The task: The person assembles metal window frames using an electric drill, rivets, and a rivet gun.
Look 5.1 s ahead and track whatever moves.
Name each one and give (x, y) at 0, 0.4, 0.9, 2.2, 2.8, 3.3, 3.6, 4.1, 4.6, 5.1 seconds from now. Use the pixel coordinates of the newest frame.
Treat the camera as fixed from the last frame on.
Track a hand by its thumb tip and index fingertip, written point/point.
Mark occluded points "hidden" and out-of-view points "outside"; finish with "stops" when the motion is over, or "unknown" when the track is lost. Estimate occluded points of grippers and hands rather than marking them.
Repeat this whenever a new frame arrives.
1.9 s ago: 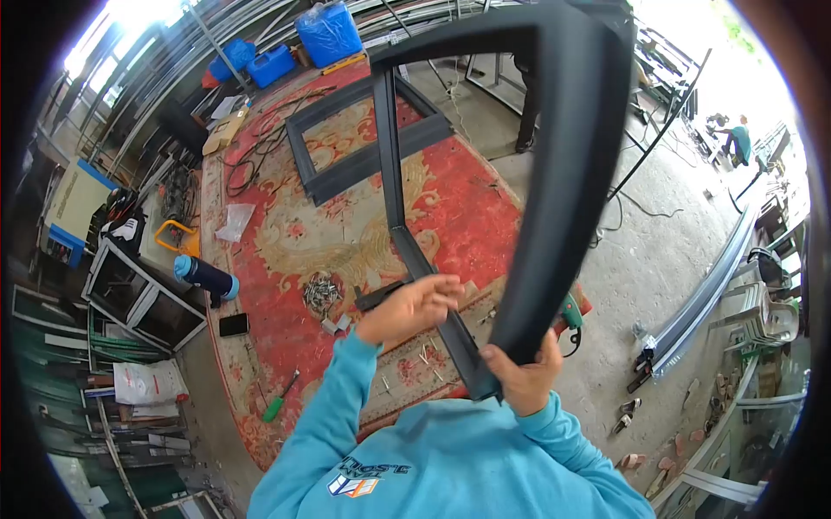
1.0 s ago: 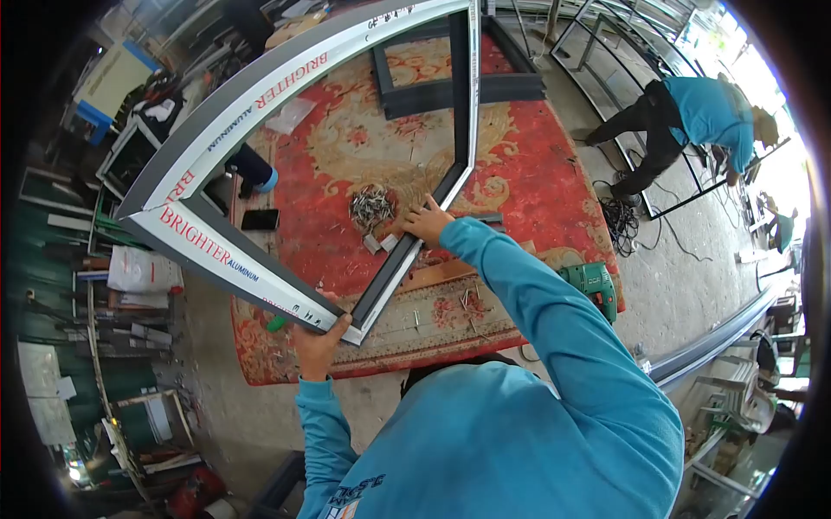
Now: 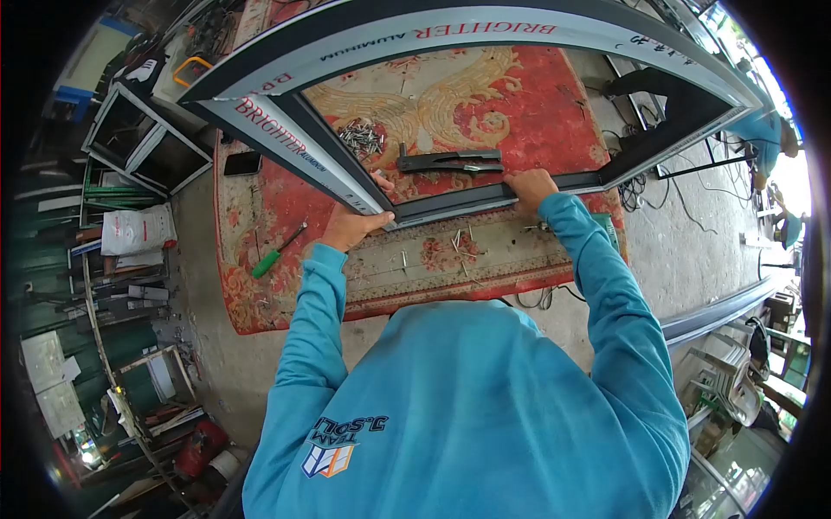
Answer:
dark grey aluminum window frame with white label film: (448, 117) (459, 124) (455, 127) (434, 153) (454, 177) (405, 179) (402, 180) (380, 179) (349, 190) (352, 184)
left hand: (394, 218)/(387, 187) (403, 220)/(395, 192) (406, 228)/(397, 204) (409, 232)/(397, 213) (399, 232)/(388, 205) (374, 227)/(347, 183) (391, 211)/(373, 190) (386, 204)/(371, 193) (392, 205)/(365, 189) (391, 206)/(363, 189)
right hand: (519, 202)/(511, 183) (511, 201)/(507, 183) (464, 215)/(462, 190) (428, 225)/(422, 186) (352, 227)/(356, 185) (349, 221)/(355, 179) (350, 227)/(355, 188) (348, 221)/(361, 181) (287, 198)/(310, 158) (312, 194)/(308, 154)

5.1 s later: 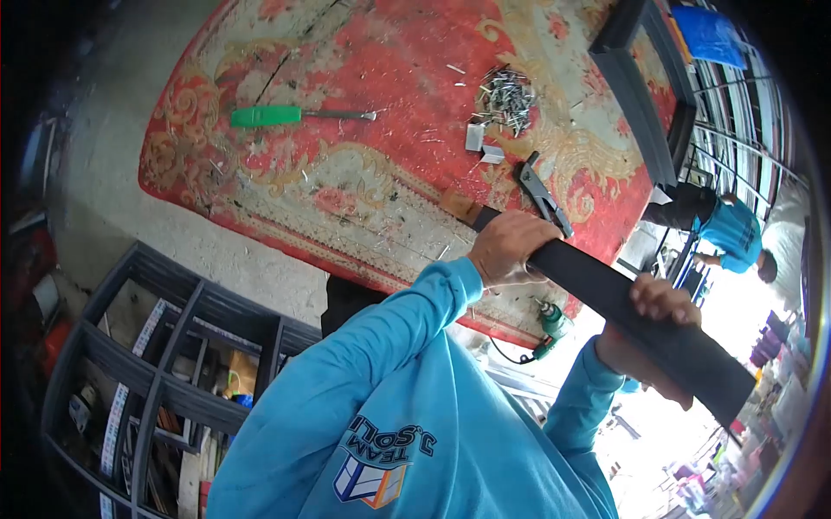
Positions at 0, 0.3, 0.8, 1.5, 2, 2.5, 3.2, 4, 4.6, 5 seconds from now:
dark grey aluminum window frame with white label film: (617, 298) (637, 319) (671, 314) (624, 283) (622, 278) (623, 269) (638, 266) stops
green electric drill: (551, 320) (551, 320) (552, 321) (554, 322) (548, 344) (571, 337) (573, 302) (591, 296) (595, 299) (603, 307)
left hand: (550, 268)/(559, 237) (591, 310)/(617, 265) (591, 293)/(600, 258) (608, 292)/(600, 262) (610, 296)/(599, 256) (605, 290)/(595, 254) stops
right hand: (678, 421)/(681, 320) (678, 419)/(681, 321) (642, 360)/(649, 311) (560, 333)/(572, 325) (559, 358)/(545, 345) (579, 354)/(570, 328) (573, 303)/(560, 288) (584, 288)/(569, 273) stops

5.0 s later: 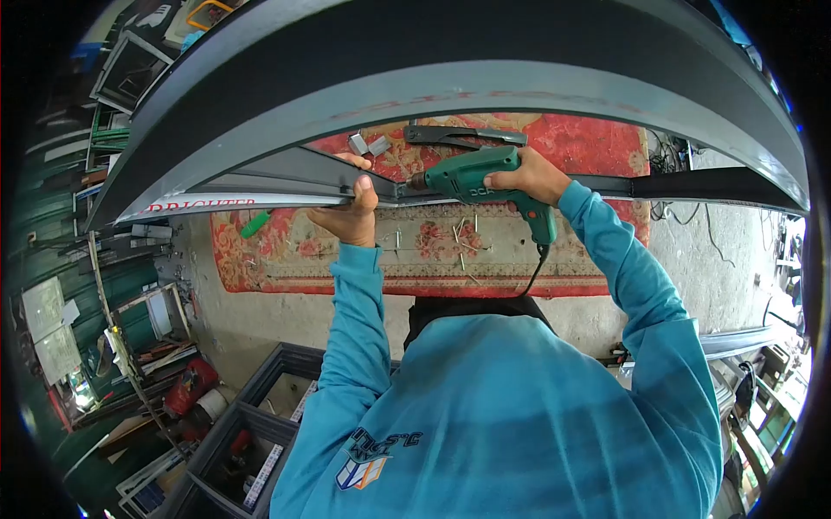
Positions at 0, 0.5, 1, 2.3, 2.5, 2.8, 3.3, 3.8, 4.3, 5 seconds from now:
dark grey aluminum window frame with white label film: (448, 104) (464, 112) (467, 119) (527, 117) (455, 133) (520, 207) (510, 262) (490, 269) (501, 269) (501, 269)
green electric drill: (483, 178) (480, 181) (478, 185) (592, 247) (591, 245) (577, 241) (550, 233) stops
black hand rivet gun: (464, 136) (464, 136) (464, 136) (464, 136) (464, 136) (464, 136) (455, 138) (454, 124) (435, 90) (423, 98)
small silver rivet: hidden hidden hidden hidden hidden hidden hidden hidden (353, 122) (356, 91)
left hand: (371, 172)/(341, 156) (371, 175)/(344, 158) (367, 174)/(344, 158) (366, 189)/(345, 171) (369, 191)/(349, 178) (365, 191)/(360, 176) (371, 217)/(350, 186) (327, 209)/(328, 171) (351, 126)/(349, 119) (353, 92)/(352, 93)
right hand: (490, 181)/(486, 169) (488, 188)/(485, 171) (487, 186)/(484, 171) (609, 241)/(614, 243) (607, 239)/(619, 241) (541, 177)/(556, 156) (475, 152)/(467, 122) (461, 140)/(471, 121) (437, 100)/(461, 94) (435, 110)/(432, 102)

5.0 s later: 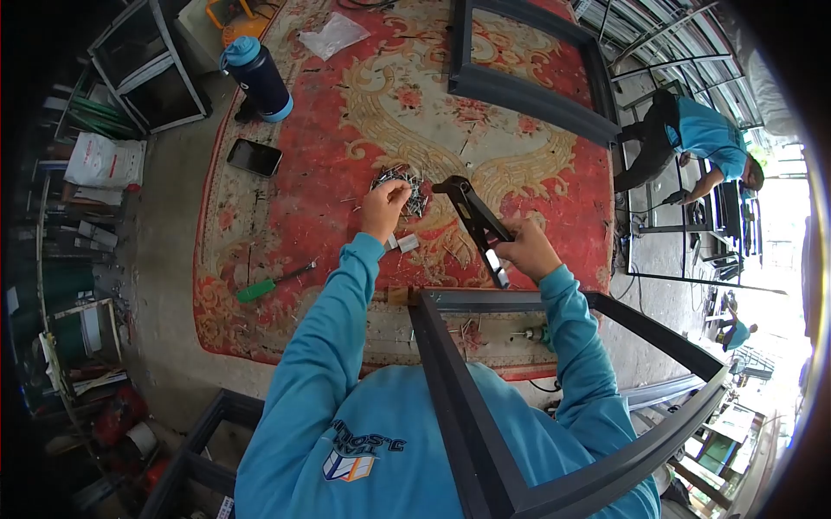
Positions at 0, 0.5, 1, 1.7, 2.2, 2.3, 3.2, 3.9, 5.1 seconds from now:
dark grey aluminum window frame with white label film: (558, 387) (558, 387) (558, 387) (558, 387) (558, 387) (558, 387) (540, 320) (555, 300) (547, 287)
black hand rivet gun: (478, 223) (479, 230) (483, 235) (483, 237) (493, 236) (495, 238) (507, 258) (517, 343) (460, 330)
small silver rivet: (409, 189) (416, 178) (432, 178) (432, 186) (441, 182) (449, 182) hidden hidden hidden
left hand: (407, 190)/(404, 189) (408, 176)/(414, 181) (415, 170)/(421, 175) (425, 174)/(429, 180) (418, 170)/(443, 178) (435, 186)/(444, 183) (479, 344)/(455, 315) (486, 341)/(451, 306) (472, 328)/(423, 297)
right hand: (501, 249)/(493, 236) (494, 260)/(478, 236) (507, 274)/(480, 238) (513, 284)/(480, 242) (496, 267)/(479, 240) (492, 257)/(480, 243) (506, 284)/(500, 289) (513, 309)/(505, 303) (467, 325)/(456, 333)

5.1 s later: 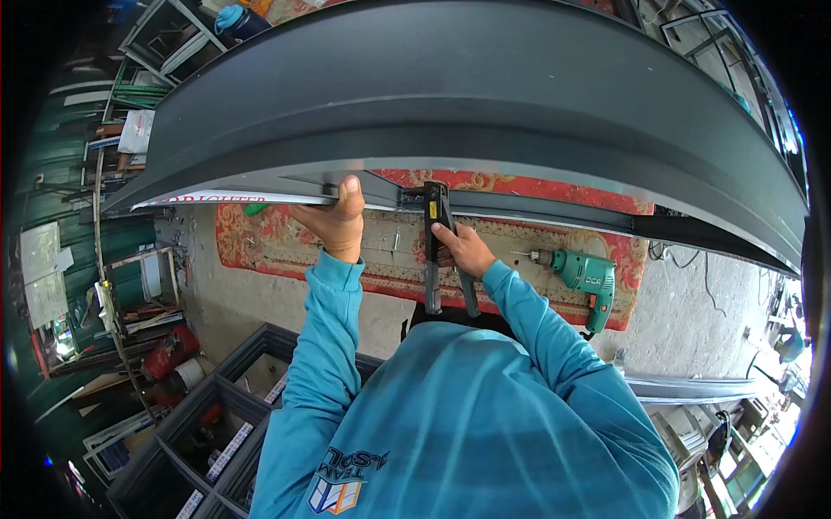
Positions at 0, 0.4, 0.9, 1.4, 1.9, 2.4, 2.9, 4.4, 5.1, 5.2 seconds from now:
dark grey aluminum window frame with white label film: (461, 130) (439, 126) (435, 135) (420, 143) (448, 139) (464, 134) (455, 140) (458, 139) (507, 134) (520, 130)
black hand rivet gun: (441, 237) (441, 238) (438, 238) (433, 244) (434, 237) (433, 240) (430, 249) (422, 256) (476, 199) (484, 191)
left hand: (351, 178)/(315, 156) (352, 176)/(315, 154) (360, 171)/(331, 152) (359, 182)/(326, 169) (356, 183)/(326, 165) (353, 181)/(323, 159) (353, 190)/(328, 164) (360, 191)/(329, 170) (357, 179)/(331, 155) (356, 179)/(334, 155)
right hand: (436, 224)/(432, 239) (434, 228)/(436, 241) (433, 222)/(429, 238) (415, 235)/(417, 243) (420, 235)/(423, 247) (427, 225)/(416, 247) (417, 226)/(415, 247) (405, 241)/(411, 254) (503, 153)/(513, 134) (508, 158)/(512, 141)

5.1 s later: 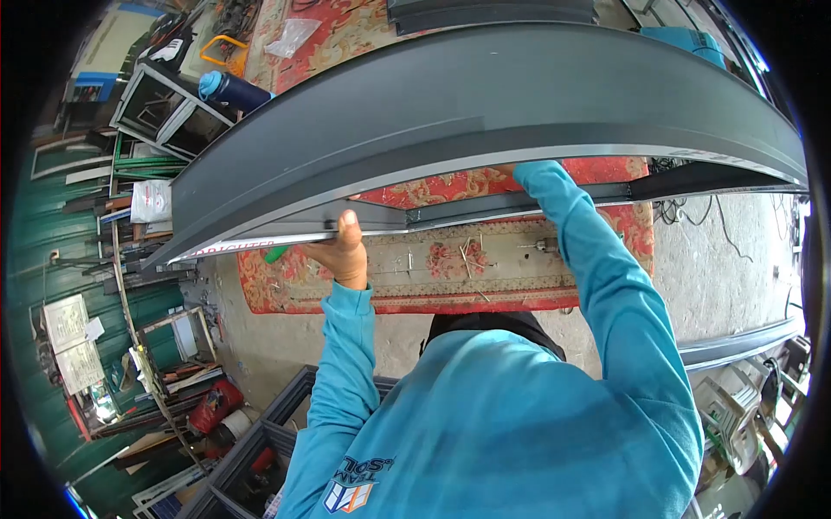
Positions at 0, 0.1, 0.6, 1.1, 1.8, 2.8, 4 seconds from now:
dark grey aluminum window frame with white label film: (467, 136) (477, 130) (482, 139) (477, 159) (480, 155) (450, 164) (459, 152)
green electric drill: (552, 245) (552, 245) (598, 250) (606, 258) (596, 282) (584, 279) (558, 275)
black hand rivet gun: (473, 205) (479, 196) (502, 156) stops
left hand: (350, 208)/(326, 191) (349, 207)/(328, 191) (354, 204)/(336, 182) (355, 199)/(343, 181) (352, 211)/(341, 191) (345, 175)/(337, 165) (355, 219)/(336, 199)
right hand: (487, 155)/(491, 136) (494, 159)/(494, 142) (601, 218)/(620, 200) (609, 258)/(615, 244) (612, 286)/(588, 287) (575, 257)/(586, 244) (417, 235)/(422, 226)

